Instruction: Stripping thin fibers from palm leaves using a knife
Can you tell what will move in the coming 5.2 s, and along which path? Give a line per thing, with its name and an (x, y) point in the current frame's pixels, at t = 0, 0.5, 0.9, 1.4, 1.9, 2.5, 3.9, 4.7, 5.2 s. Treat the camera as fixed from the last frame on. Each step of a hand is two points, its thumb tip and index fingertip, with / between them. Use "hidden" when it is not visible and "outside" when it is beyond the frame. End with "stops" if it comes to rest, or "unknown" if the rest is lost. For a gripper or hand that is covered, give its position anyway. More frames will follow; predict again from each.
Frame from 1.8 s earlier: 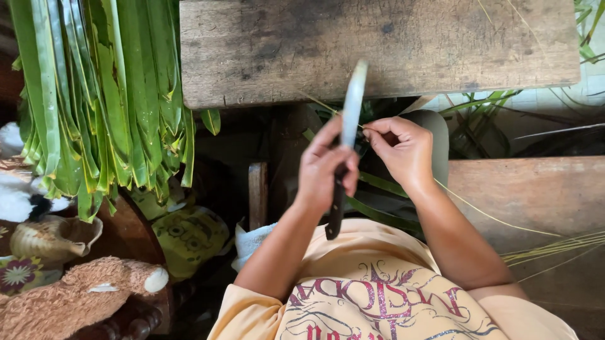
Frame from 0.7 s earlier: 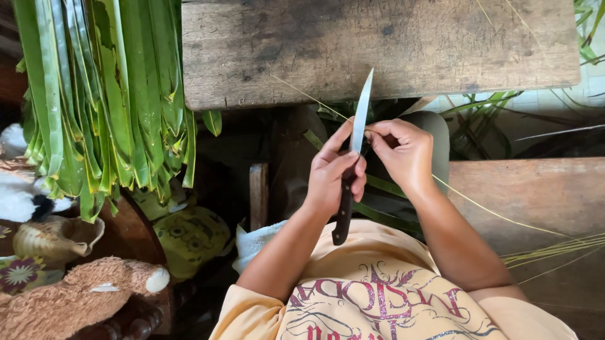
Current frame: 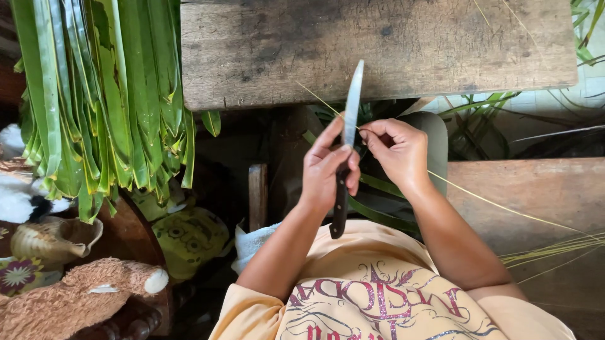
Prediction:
black-handled kitchen knife: (347, 150) (336, 144) (360, 157) (343, 148) (324, 139) (351, 154) (356, 156) (355, 160) (339, 149)
thin yellowish palm leaf midrib: (438, 177) (445, 181) (444, 186) (449, 195) (451, 197) (444, 194) (444, 192) (415, 169) (413, 168)
left hand: (347, 148)/(340, 116) (337, 142)/(327, 108) (363, 158)/(358, 119) (346, 147)/(339, 110) (327, 139)/(308, 102) (353, 154)/(348, 117) (358, 159)/(347, 117) (358, 159)/(355, 122) (341, 148)/(334, 110)

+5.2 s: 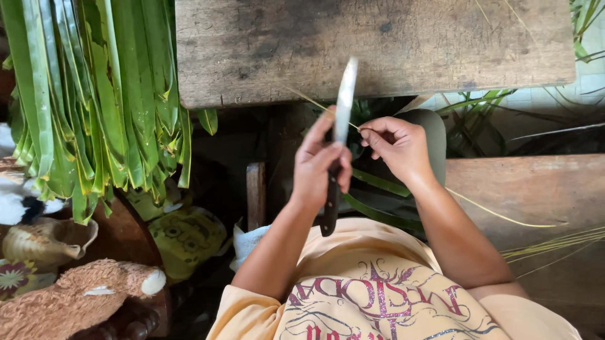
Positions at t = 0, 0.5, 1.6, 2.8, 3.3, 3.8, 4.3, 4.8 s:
black-handled kitchen knife: (338, 147) (348, 153) (330, 141) (359, 151) (335, 133) (363, 149) (351, 143) (341, 143)
thin yellowish palm leaf midrib: (413, 166) (414, 164) (401, 151) (390, 137) (369, 127) (375, 128) (371, 129) (359, 122)
left hand: (341, 146)/(333, 107) (349, 150)/(345, 114) (332, 138)/(322, 104) (360, 148)/(357, 109) (337, 132)/(331, 96) (362, 151)/(361, 112) (351, 145)/(352, 109) (342, 143)/(335, 106)
right hand: (365, 133)/(361, 130) (367, 133)/(364, 131) (368, 130)/(367, 123) (375, 124)/(371, 115) (367, 126)/(365, 123) (377, 127)/(375, 127) (379, 133)/(372, 135) (362, 126)/(362, 123)

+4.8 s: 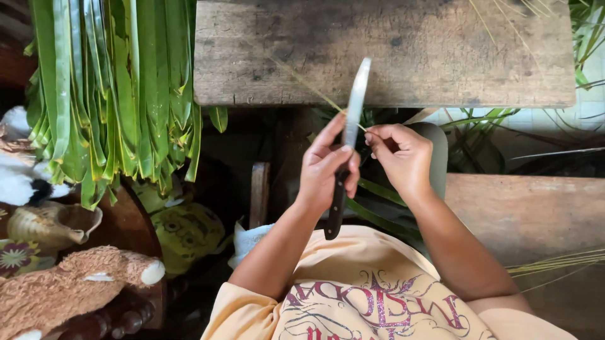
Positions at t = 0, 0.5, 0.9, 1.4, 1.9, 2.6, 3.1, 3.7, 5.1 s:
black-handled kitchen knife: (348, 149) (361, 160) (353, 152) (351, 154) (351, 155) (337, 149) (341, 151) (358, 161) (361, 166)
thin yellowish palm leaf midrib: (366, 130) (374, 139) (369, 136) (370, 135) (369, 136) (368, 138) (368, 139) (376, 137) (381, 141)
left hand: (349, 149)/(344, 113) (362, 161)/(363, 123) (353, 157)/(350, 114) (354, 153)/(352, 120) (352, 154)/(349, 119) (340, 148)/(334, 113) (343, 149)/(337, 116) (361, 161)/(355, 120) (365, 162)/(359, 124)
right hand: (369, 135)/(368, 131) (373, 142)/(373, 140) (376, 145)/(373, 143) (366, 133)/(366, 131) (368, 136)/(369, 136) (370, 139)/(365, 136) (367, 140)/(361, 131) (372, 137)/(368, 136) (377, 139)/(375, 138)

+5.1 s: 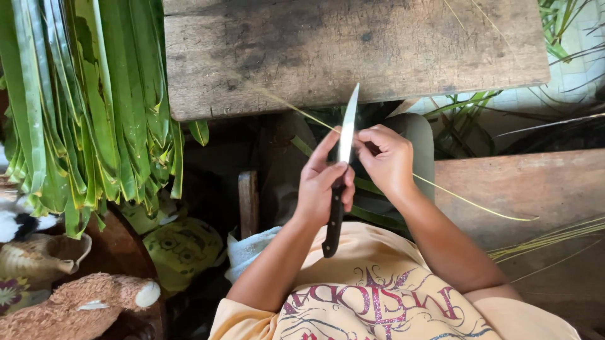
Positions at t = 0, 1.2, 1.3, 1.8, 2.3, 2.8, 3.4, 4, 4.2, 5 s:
black-handled kitchen knife: (342, 168) (328, 160) (342, 170) (307, 152) (342, 168) (332, 164) (338, 166) (318, 157) (342, 169) (335, 164)
thin yellowish palm leaf midrib: (359, 142) (345, 137) (345, 136) (343, 136) (335, 128) (330, 127) (336, 131) (344, 138) (341, 135) (335, 134)
left hand: (345, 164)/(336, 127) (331, 156)/(321, 119) (345, 166)/(339, 129) (308, 148)/(292, 115) (342, 164)/(335, 127) (335, 161)/(323, 123) (340, 166)/(336, 130) (319, 155)/(308, 121) (344, 169)/(337, 131) (335, 162)/(330, 130)

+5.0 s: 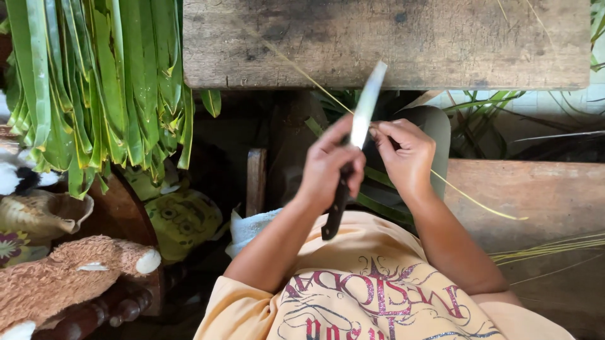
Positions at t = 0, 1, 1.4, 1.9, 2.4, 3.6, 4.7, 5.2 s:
black-handled kitchen knife: (355, 150) (346, 146) (350, 150) (346, 142) (350, 147) (355, 147) stops
thin yellowish palm leaf midrib: (359, 118) (358, 117) (359, 119) (347, 112) (351, 112) (366, 123) (365, 122) (354, 113)
left hand: (356, 148)/(355, 114) (349, 142)/(346, 107) (353, 144)/(352, 114) (346, 139)/(345, 108) (354, 143)/(351, 105) (358, 145)/(357, 108) stops
right hand: (376, 129)/(370, 128) (363, 124)/(358, 119) (365, 124)/(362, 123) (367, 129)/(362, 125) (370, 129)/(366, 127) (368, 131)/(364, 125) stops

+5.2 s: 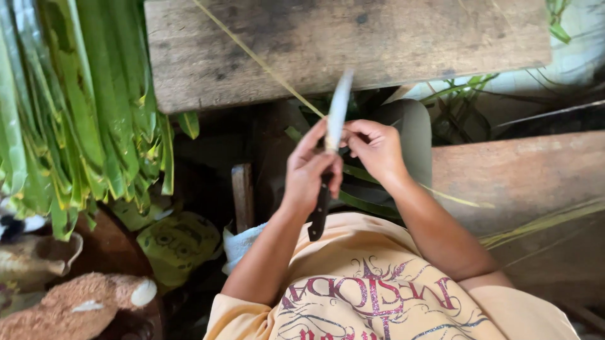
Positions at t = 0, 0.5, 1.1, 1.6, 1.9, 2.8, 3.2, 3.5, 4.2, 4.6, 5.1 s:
black-handled kitchen knife: (331, 154) (327, 149) (324, 150) (315, 146) (304, 140) (328, 156) (321, 150) (324, 150) (307, 142) (322, 149) (338, 156)
thin yellowish palm leaf midrib: (326, 118) (321, 113) (312, 112) (308, 111) (309, 113) (314, 115) (320, 116) (322, 116) (323, 120) (321, 118) (318, 116)
left hand: (332, 153)/(326, 118) (329, 146)/(322, 109) (324, 145)/(315, 111) (317, 141)/(304, 107) (305, 136)/(288, 105) (329, 152)/(319, 115) (323, 148)/(313, 110) (326, 147)/(315, 112) (310, 139)/(295, 107) (324, 146)/(314, 112) (340, 154)/(335, 118)
right hand: (345, 137)/(336, 129) (346, 133)/(342, 127) (345, 133)/(339, 130) (346, 133)/(340, 131) (349, 132)/(344, 128) stops

